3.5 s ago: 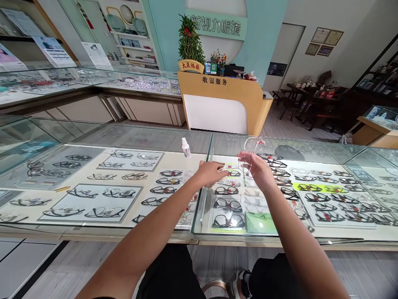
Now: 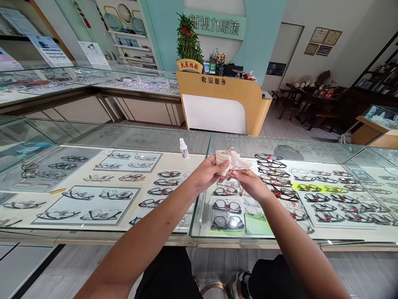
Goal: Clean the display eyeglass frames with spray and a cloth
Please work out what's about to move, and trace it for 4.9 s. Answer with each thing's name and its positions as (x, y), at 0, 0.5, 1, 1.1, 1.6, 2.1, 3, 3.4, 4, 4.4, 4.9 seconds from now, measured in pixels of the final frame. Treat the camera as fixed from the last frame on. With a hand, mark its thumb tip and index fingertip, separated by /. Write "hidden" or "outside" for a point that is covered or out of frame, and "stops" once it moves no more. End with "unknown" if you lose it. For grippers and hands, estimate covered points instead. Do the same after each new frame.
beige cleaning cloth: (230, 161) (227, 161) (230, 161) (229, 161) (229, 160) (227, 158) (224, 153) (236, 168) (238, 176) (236, 175) (239, 175)
clear-framed eyeglasses: (232, 168) (230, 167) (233, 168) (231, 168) (235, 169) (235, 168) (241, 157) (249, 154) (242, 156) stops
left hand: (232, 162)/(233, 159) (225, 151)/(227, 161) (234, 162)/(231, 159) (232, 157)/(228, 160) (234, 165)/(235, 153) (230, 159)/(233, 158) (221, 149)/(226, 150) (231, 161)/(235, 165) (240, 168)/(238, 175) (245, 174)/(240, 171) (239, 174)/(241, 171)
right hand: (232, 172)/(222, 178) (228, 173)/(221, 176) (231, 171)/(224, 175) (230, 172)/(223, 176) (233, 170)/(225, 176) (235, 169)/(228, 176) (248, 161)/(238, 166) (253, 157)/(241, 157) (243, 162)/(232, 161) (241, 162)/(231, 159) (245, 160)/(234, 158)

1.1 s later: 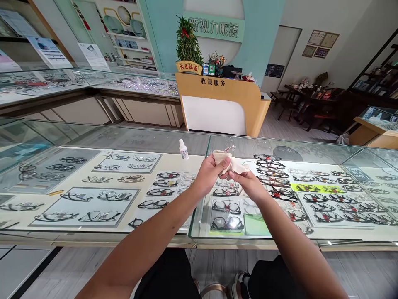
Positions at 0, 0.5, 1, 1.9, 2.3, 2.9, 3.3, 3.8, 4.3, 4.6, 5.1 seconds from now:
beige cleaning cloth: (228, 162) (228, 161) (226, 159) (223, 154) (235, 169) (237, 177) stops
clear-framed eyeglasses: (230, 169) (234, 170) (234, 169) (240, 158) (247, 155) (240, 157) stops
left hand: (231, 158)/(227, 161) (232, 166)/(234, 154) (229, 160)/(232, 158) (220, 150)/(225, 151) (230, 162)/(234, 166) (239, 169)/(237, 176) (244, 175)/(239, 172) (238, 175)/(240, 171) (244, 178)/(238, 175) (245, 174)/(242, 170) (236, 168)/(237, 171)
right hand: (229, 172)/(222, 177) (232, 170)/(224, 177) (234, 170)/(227, 177) (247, 161)/(237, 166) (251, 158)/(240, 158) (242, 163)/(231, 161) stops

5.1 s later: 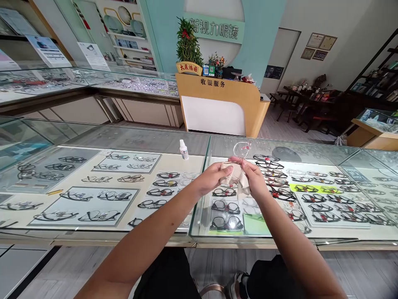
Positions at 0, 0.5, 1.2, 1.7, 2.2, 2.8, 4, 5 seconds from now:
beige cleaning cloth: (236, 175) (237, 179) (235, 179) (236, 175) (234, 175) (231, 172) (225, 165) (225, 164)
clear-framed eyeglasses: (239, 158) (240, 158) (239, 158) (240, 157) (239, 158) (238, 158) (259, 152) (224, 144)
left hand: (236, 168)/(237, 171) (238, 166)/(235, 173) (239, 167)/(238, 171) (243, 174)/(241, 163) (235, 164)/(235, 172) (234, 161)/(234, 171) (222, 155)/(225, 160) (223, 158)/(224, 159)
right hand: (242, 161)/(231, 159) (239, 164)/(228, 162) (239, 164)/(228, 161) (241, 161)/(231, 160) (241, 162)/(231, 160) (238, 163)/(228, 161) (261, 154)/(249, 151) (243, 162)/(236, 150)

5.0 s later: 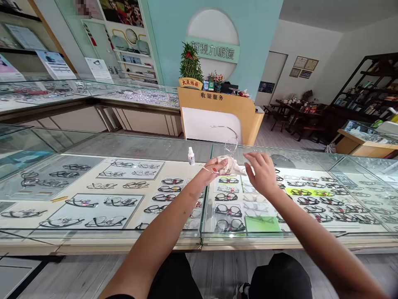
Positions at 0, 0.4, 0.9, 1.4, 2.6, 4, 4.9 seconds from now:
beige cleaning cloth: (230, 166) (232, 172) (234, 175) (232, 172) (223, 159) (216, 161) (217, 163)
clear-framed eyeglasses: (229, 149) (235, 157) (232, 160) (234, 160) (232, 162) (244, 154) (249, 152)
left hand: (229, 161)/(229, 163) (235, 164)/(232, 169) (237, 172)/(234, 167) (238, 166)/(236, 164) (225, 156)/(225, 156) (217, 150)/(219, 153) (226, 163)/(228, 159)
right hand: (245, 164)/(240, 154) (236, 160)/(231, 159) (235, 162)/(229, 163) (236, 162)/(230, 162) (233, 164)/(230, 171) (248, 154)/(241, 155) (252, 152)/(247, 153)

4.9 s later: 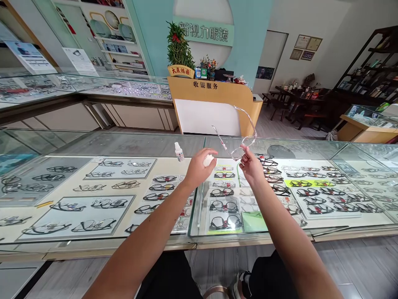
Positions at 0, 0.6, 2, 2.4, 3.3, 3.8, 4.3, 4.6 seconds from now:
beige cleaning cloth: (208, 159) (217, 163) (208, 166) stops
clear-framed eyeglasses: (243, 145) (233, 151) (237, 153) (236, 154) hidden hidden hidden hidden
left hand: (216, 159)/(218, 155) (225, 164)/(224, 157) (219, 160)/(219, 149) (210, 149)/(211, 141) unknown
right hand: (246, 146)/(240, 146) (238, 150)/(232, 152) (261, 144)/(254, 138) (266, 146)/(257, 139) unknown

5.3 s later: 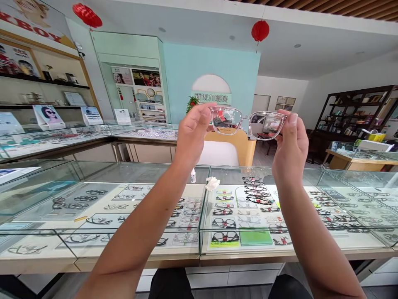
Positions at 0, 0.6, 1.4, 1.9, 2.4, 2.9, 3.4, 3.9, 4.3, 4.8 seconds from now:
clear-framed eyeglasses: (246, 122) (246, 123) (232, 160) (226, 171) (227, 173) (225, 174) (223, 176) (224, 177) (224, 177) (226, 174)
left hand: (209, 108)/(218, 108) (211, 111)/(217, 114) (217, 155)/(218, 155) (216, 167)/(218, 170) (216, 168)/(217, 171) (214, 168)/(217, 171) (213, 169)/(216, 170) (221, 171)/(223, 175) stops
right hand: (294, 124)/(276, 112) (285, 118)/(270, 117) (249, 154)/(244, 158) (241, 163)/(235, 168) (238, 167)/(233, 171) (236, 170)/(234, 174) (233, 172)/(232, 175) (225, 180)/(224, 181) (225, 180)/(227, 180) (231, 176)/(232, 179)

